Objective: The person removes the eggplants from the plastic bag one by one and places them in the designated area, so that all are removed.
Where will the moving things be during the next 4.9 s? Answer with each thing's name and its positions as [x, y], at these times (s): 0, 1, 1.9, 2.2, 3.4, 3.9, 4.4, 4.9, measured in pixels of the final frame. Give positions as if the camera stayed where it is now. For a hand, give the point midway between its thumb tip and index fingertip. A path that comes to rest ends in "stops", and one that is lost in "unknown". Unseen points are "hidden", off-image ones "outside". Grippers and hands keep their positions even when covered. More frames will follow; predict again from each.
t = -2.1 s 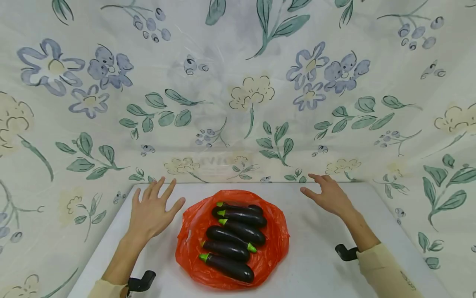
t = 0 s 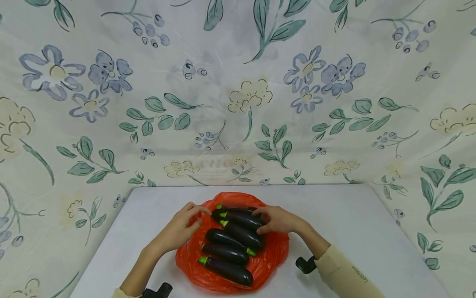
dark purple eggplant: [242, 219] [261, 203] [285, 201] [289, 202] [291, 208] stops
right hand: [243, 222] [259, 209] [278, 206] [282, 208] [279, 205] [272, 199] [251, 210] [240, 231]

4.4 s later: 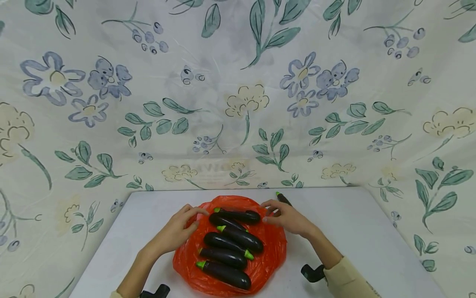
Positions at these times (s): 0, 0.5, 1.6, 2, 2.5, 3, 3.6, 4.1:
dark purple eggplant: [242, 238] [242, 238] [241, 238] [240, 238] [239, 236] [240, 233] [242, 231] [244, 228]
right hand: [249, 213] [238, 234] [236, 241] [234, 241] [235, 238] [238, 238] [239, 237] [240, 233]

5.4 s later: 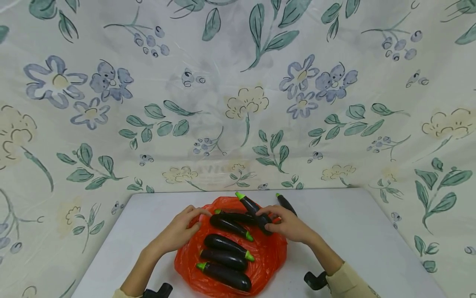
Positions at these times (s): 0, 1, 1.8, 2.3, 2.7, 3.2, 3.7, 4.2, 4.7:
dark purple eggplant: [256, 213] [275, 200] [294, 198] [300, 204] [298, 207] stops
right hand: [249, 219] [265, 207] [284, 201] [289, 207] [289, 209] [289, 208] [289, 208] [291, 207] [285, 197]

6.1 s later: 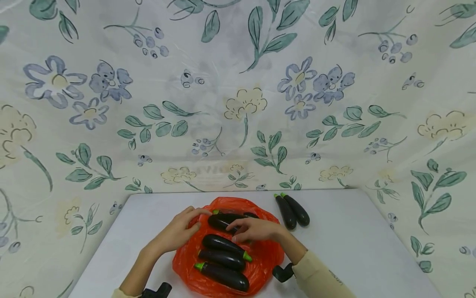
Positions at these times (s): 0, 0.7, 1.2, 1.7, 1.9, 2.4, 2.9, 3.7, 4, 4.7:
dark purple eggplant: [225, 246] [224, 246] [228, 248] [229, 246] [230, 245] [230, 241] [231, 238] [235, 230] [237, 228] [240, 227]
right hand: [219, 233] [219, 244] [220, 246] [222, 247] [222, 247] [222, 243] [224, 240] [230, 234] [231, 232] [234, 226]

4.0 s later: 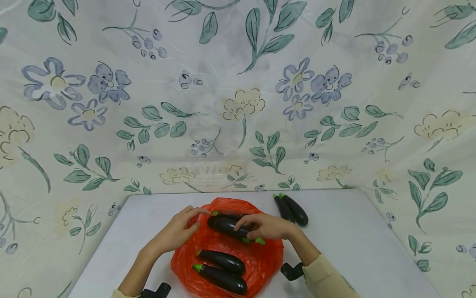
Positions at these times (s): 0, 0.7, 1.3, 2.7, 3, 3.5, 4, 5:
dark purple eggplant: [236, 228] [238, 228] [236, 229] [245, 206] [250, 202] [256, 196] [263, 195] [275, 195]
right hand: [229, 232] [232, 226] [234, 225] [242, 207] [247, 205] [252, 201] [257, 202] [269, 201]

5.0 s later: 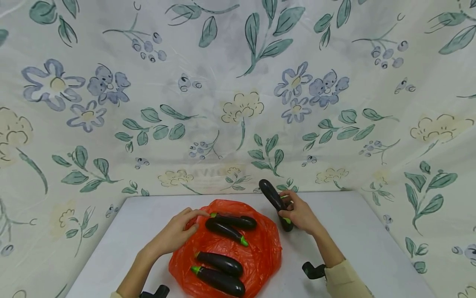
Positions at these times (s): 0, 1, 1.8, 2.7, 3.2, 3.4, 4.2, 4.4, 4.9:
dark purple eggplant: [274, 197] [294, 192] [299, 203] [297, 204] [297, 203] [297, 203] [291, 202] stops
right hand: [267, 203] [287, 197] [292, 205] [292, 206] [292, 207] [292, 207] [267, 199] [256, 207] [238, 223]

